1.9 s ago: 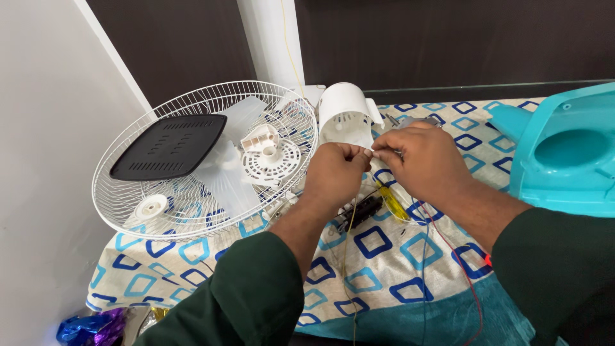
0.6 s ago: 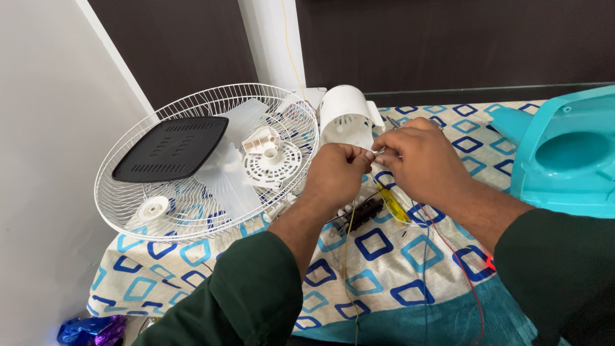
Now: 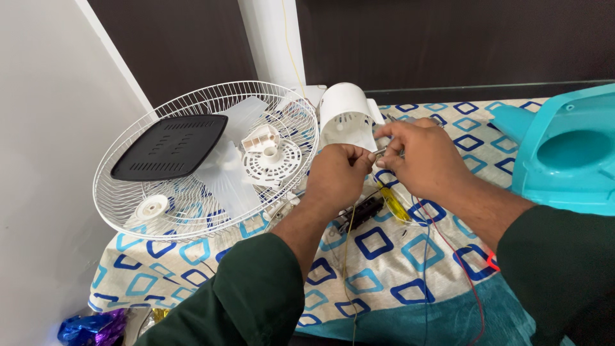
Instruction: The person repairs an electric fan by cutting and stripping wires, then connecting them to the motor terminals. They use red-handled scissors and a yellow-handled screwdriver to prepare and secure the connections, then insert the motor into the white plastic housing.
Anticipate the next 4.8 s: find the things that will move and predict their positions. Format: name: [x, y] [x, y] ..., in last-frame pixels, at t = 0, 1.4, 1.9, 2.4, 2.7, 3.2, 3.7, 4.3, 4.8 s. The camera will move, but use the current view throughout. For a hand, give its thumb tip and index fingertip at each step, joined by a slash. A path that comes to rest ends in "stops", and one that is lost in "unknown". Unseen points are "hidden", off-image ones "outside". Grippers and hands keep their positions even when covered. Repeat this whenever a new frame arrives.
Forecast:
yellow-handled screwdriver: [391, 201] [391, 201] [391, 201] [394, 193] [388, 182] [351, 175] [354, 190] [347, 198] [346, 207]
yellow wire: [346, 259] [345, 278] stops
black wire: hidden hidden hidden [331, 291] [331, 291] [331, 291] [331, 291] [331, 291] [314, 342]
white wire: hidden hidden hidden [397, 217] [391, 214] [355, 200] [256, 241] [253, 248] [254, 253]
left hand: [373, 157]/[370, 165] [342, 190]/[346, 183] [352, 171]/[373, 166] [360, 172]/[366, 169] [343, 151]/[347, 146] [319, 158]/[321, 154] [326, 203]/[333, 185] [333, 199]/[333, 190] [330, 198]/[333, 185]
right hand: [376, 162]/[376, 143] [428, 211]/[436, 198] [421, 210]/[432, 207] [418, 209]/[432, 210] [420, 210]/[432, 213] [418, 217]/[433, 217] [413, 229]/[432, 204] [339, 344]/[331, 319] [331, 340]/[324, 337]

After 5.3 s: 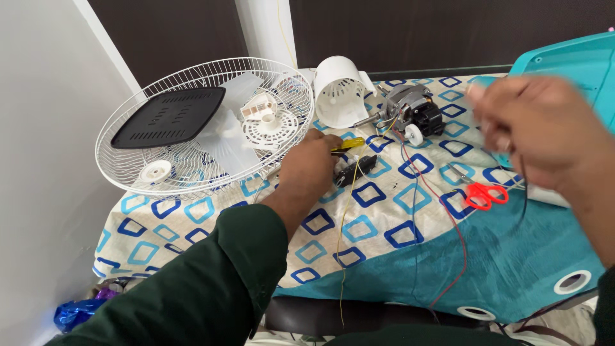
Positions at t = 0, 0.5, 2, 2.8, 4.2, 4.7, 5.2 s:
black wire: [525, 197] [479, 219] hidden [445, 164] stops
white wire: [261, 190] hidden [374, 189] [381, 256] [339, 206] [340, 205] [344, 195]
left hand: [335, 161]/[341, 143] [327, 154]/[329, 148] [376, 193]/[377, 198] [376, 169]/[377, 170] [351, 136]/[355, 137] [357, 135]/[360, 135] [356, 132]/[359, 131]
right hand: [473, 92]/[486, 121] [462, 153]/[459, 115] [424, 133]/[406, 135] [385, 188]/[380, 201] [398, 137]/[396, 129] [380, 146]/[392, 135] [373, 138]/[368, 130]

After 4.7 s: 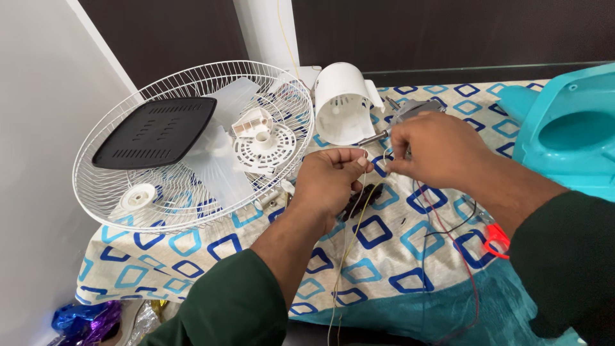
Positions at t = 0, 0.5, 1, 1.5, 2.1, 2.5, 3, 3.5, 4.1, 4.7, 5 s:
white wire: [342, 255] [346, 243] [345, 243] [347, 236] stops
left hand: [365, 161]/[369, 160] [365, 157]/[368, 154] [371, 152]/[372, 156] [374, 136]/[377, 138] [386, 118]/[388, 115] [389, 119]/[394, 120] [395, 123]/[402, 127] [400, 129]/[400, 129] [399, 124]/[399, 126] [397, 129]/[398, 130] [402, 129]/[401, 129]
right hand: [391, 173]/[406, 161] [384, 163]/[379, 153] [384, 156]/[383, 148] [382, 134]/[383, 126] [390, 120]/[390, 120] [404, 119]/[405, 110] [406, 116]/[400, 106] [407, 125]/[405, 139] [407, 124]/[412, 121] [409, 137]/[404, 119] [410, 129]/[414, 129]

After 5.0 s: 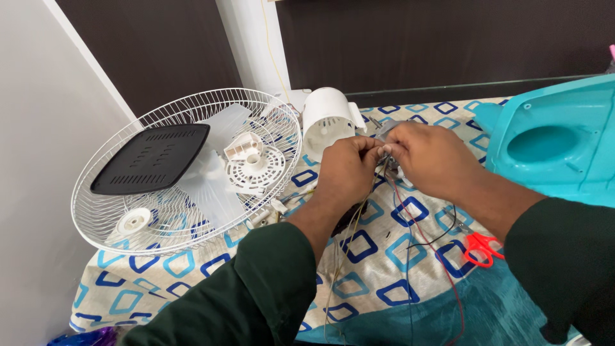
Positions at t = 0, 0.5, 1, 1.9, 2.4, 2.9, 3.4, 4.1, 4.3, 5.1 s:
white wire: [336, 248] [336, 247] [337, 245] [338, 246] [339, 246] [338, 247] [341, 246] [350, 250] stops
left hand: [382, 148]/[382, 147] [381, 143]/[381, 143] [374, 142]/[374, 145] [376, 151]/[377, 152] [377, 153]/[378, 149] [380, 154]/[381, 158] [365, 146]/[366, 146] [357, 152]/[358, 155] [362, 151]/[358, 151] [360, 150]/[361, 156]
right hand: [389, 147]/[394, 147] [387, 136]/[397, 144] [392, 130]/[395, 130] [391, 154]/[386, 137] [380, 146]/[383, 152] [384, 156]/[387, 151] [387, 150]/[383, 146] [363, 153]/[359, 141] [366, 150]/[365, 149] [372, 160]/[373, 153]

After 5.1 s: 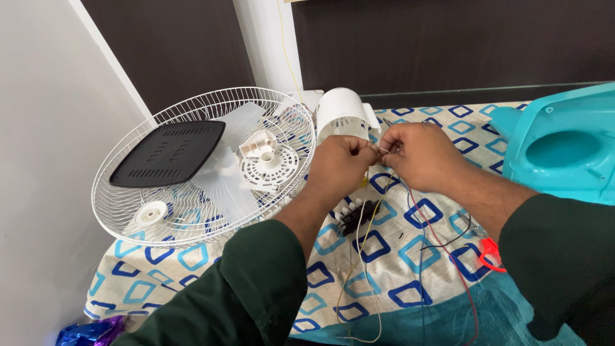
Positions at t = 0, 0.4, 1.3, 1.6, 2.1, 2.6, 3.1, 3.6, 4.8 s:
white wire: [359, 250] [349, 249] [340, 249] [340, 248] [348, 249] [349, 250] [350, 249] [349, 249] [342, 249]
right hand: [384, 162]/[385, 155] [384, 157]/[383, 147] [387, 145]/[386, 132] [383, 148]/[385, 140] [385, 148]/[385, 148] [383, 158]/[379, 156] [385, 155]/[384, 150] [381, 153]/[384, 151] [388, 151]/[385, 146]

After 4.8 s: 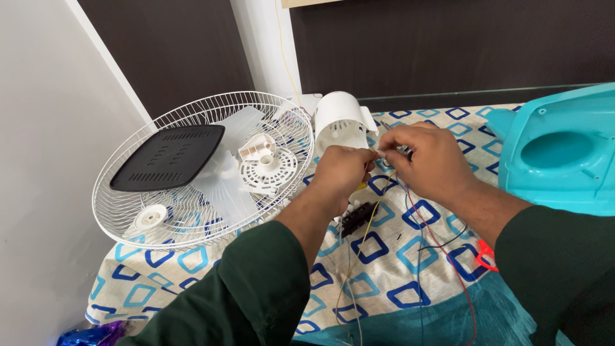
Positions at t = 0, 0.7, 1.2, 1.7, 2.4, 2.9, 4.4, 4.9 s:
white wire: [341, 252] [347, 252] [337, 252] [339, 251] [348, 255] [350, 266] [400, 278] [403, 275]
left hand: [374, 153]/[375, 169] [380, 151]/[374, 155] [373, 152]/[375, 167] [380, 153]/[376, 160] [367, 174]/[360, 170] [368, 203]/[363, 184] [385, 185]/[373, 170] [373, 177]/[365, 162]
right hand: [386, 155]/[383, 150] [384, 152]/[382, 152] [384, 155]/[380, 146] [386, 155]/[385, 156] [385, 166]/[372, 144] [434, 194]/[436, 189] [389, 229]/[405, 192] [399, 229]/[411, 190]

